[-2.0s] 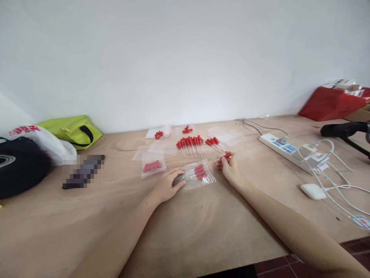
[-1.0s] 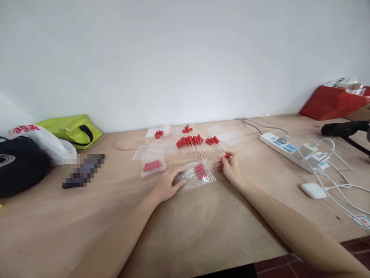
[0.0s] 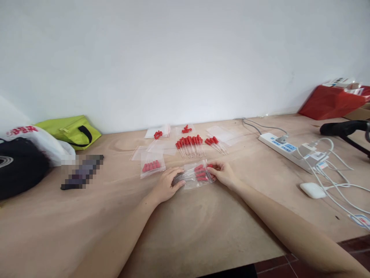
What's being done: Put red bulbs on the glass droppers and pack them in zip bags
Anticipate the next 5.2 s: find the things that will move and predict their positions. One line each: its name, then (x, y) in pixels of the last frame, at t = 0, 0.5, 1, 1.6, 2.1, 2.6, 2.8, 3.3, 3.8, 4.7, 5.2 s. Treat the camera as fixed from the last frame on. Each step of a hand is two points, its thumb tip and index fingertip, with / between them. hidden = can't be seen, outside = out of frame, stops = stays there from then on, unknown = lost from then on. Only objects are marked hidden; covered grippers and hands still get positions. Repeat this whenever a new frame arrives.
clear zip bag: (195, 175) (194, 174) (196, 176) (199, 169) (185, 172) (161, 158) stops
clear zip bag: hidden hidden hidden hidden hidden hidden (140, 151) (154, 139) (181, 172) (189, 178) (190, 180)
glass dropper with red bulb: (219, 145) (219, 145) (219, 145) (219, 145) (219, 145) (219, 145) (219, 145) (219, 145) (219, 145) (212, 145) (220, 156)
left hand: (184, 181)/(185, 173) (184, 181)/(185, 172) (185, 183)/(187, 174) (180, 173)/(175, 162) (184, 166)/(182, 163) (162, 153)/(157, 153) (152, 149)/(148, 151) (153, 134)/(152, 134) (193, 192)/(194, 181) (193, 194)/(193, 180) (195, 195)/(196, 182)
right hand: (206, 168)/(207, 167) (203, 171)/(205, 171) (204, 165)/(207, 160) (210, 159)/(209, 162) (200, 168)/(202, 169) (201, 171)/(201, 168) (200, 171)/(201, 168) (200, 171)/(201, 167) (219, 150)/(221, 146) (209, 145)/(210, 143) (219, 152)/(225, 143)

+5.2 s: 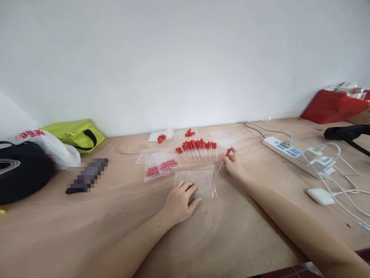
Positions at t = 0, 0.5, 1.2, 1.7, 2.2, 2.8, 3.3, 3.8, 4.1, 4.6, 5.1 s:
glass dropper with red bulb: (224, 160) (224, 166) (212, 178) (210, 179) (212, 182) (204, 183) stops
glass dropper with red bulb: (214, 151) (214, 151) (214, 151) (214, 151) (214, 151) (214, 151) (214, 151) (214, 151) (215, 150) (229, 165) (225, 166)
left hand: (200, 200)/(201, 186) (199, 198)/(202, 187) (198, 197)/(197, 181) (195, 191)/(198, 181) (192, 190)/(193, 177) (191, 192)/(192, 180) (191, 192)/(192, 181) (188, 190)/(194, 185) (185, 188)/(194, 185) (186, 188)/(194, 185) (187, 188)/(192, 180)
right hand: (223, 156)/(229, 146) (222, 164)/(229, 154) (211, 180)/(215, 174) (210, 180)/(216, 176) (208, 187)/(214, 181) (214, 178)/(215, 178) (209, 183)/(208, 183) (216, 151)/(218, 149) (213, 152)/(216, 146) (226, 163)/(234, 152) (225, 163)/(228, 159)

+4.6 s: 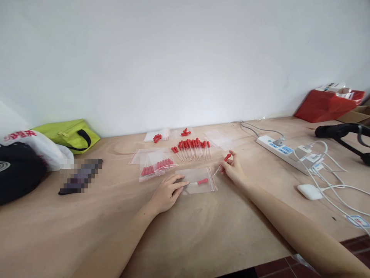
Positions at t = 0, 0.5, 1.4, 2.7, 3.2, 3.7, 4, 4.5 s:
glass dropper with red bulb: (223, 164) (218, 165) (198, 179) hidden hidden hidden hidden hidden
glass dropper with red bulb: (209, 149) (209, 149) (209, 149) (223, 161) (218, 163) (201, 174) (197, 178) hidden
right hand: (220, 162)/(228, 151) (219, 162)/(223, 158) (207, 176)/(207, 171) (221, 158)/(228, 152) (219, 161)/(223, 160) (206, 169)/(204, 175) (204, 174)/(206, 173) (209, 151)/(210, 148)

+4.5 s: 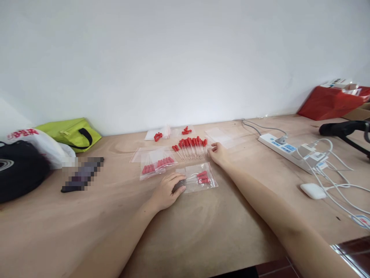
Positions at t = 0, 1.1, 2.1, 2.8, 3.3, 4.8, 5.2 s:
glass dropper with red bulb: (206, 147) (222, 158) (199, 175) hidden hidden hidden hidden
glass dropper with red bulb: hidden (206, 147) (206, 147) (205, 147) (221, 146) (197, 171) hidden
right hand: (209, 150)/(211, 147) (218, 159)/(229, 146) (205, 170)/(205, 170) (208, 150)/(210, 145) (217, 151)/(222, 139) (203, 170)/(204, 169) (203, 170)/(204, 170)

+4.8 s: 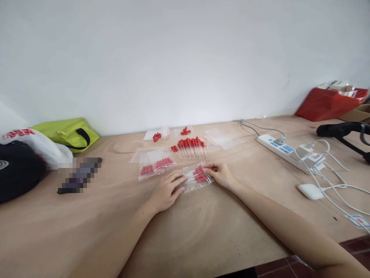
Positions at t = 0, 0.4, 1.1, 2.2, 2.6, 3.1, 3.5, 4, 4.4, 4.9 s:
clear zip bag: (194, 177) (193, 177) (194, 178) (198, 168) (186, 181) (161, 160) stops
clear zip bag: (136, 156) (136, 156) (136, 156) (136, 156) (136, 156) (136, 156) (139, 153) (152, 155) (182, 180) (181, 178)
left hand: (182, 188)/(188, 179) (183, 188)/(188, 178) (182, 188)/(189, 180) (187, 184)/(183, 167) (188, 181)/(185, 177) (164, 156)/(160, 150) (144, 153)/(138, 155) (160, 160)/(164, 159) (195, 199)/(197, 179) (195, 191)/(194, 175)
right hand: (203, 171)/(203, 170) (202, 171)/(204, 171) (201, 173)/(207, 177) (211, 160)/(205, 162) (202, 184)/(205, 182) (204, 179)/(204, 178) (203, 178)/(204, 178) (203, 178)/(203, 178) (203, 177)/(202, 176) (195, 182)/(197, 178)

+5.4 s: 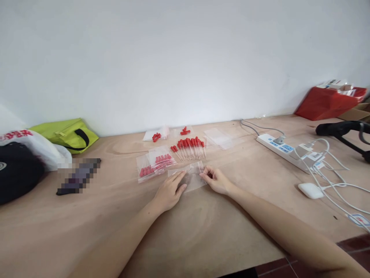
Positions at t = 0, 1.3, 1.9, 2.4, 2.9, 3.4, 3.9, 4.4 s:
glass dropper with red bulb: (203, 148) (219, 155) (211, 165) (199, 174) (192, 178) stops
glass dropper with red bulb: hidden hidden hidden hidden (200, 147) (200, 148) (212, 150) (218, 160)
left hand: (186, 185)/(188, 172) (186, 186)/(188, 175) (186, 187)/(188, 175) (186, 187)/(188, 176) (186, 186)/(188, 178) (183, 184)/(185, 182) (184, 185)/(186, 181) (184, 185)/(185, 177)
right hand: (200, 175)/(205, 179) (215, 155)/(225, 142) (210, 162)/(212, 156) (205, 173)/(207, 170) (207, 164)/(207, 167) (200, 148)/(201, 147) (208, 154)/(212, 146) (217, 156)/(223, 152)

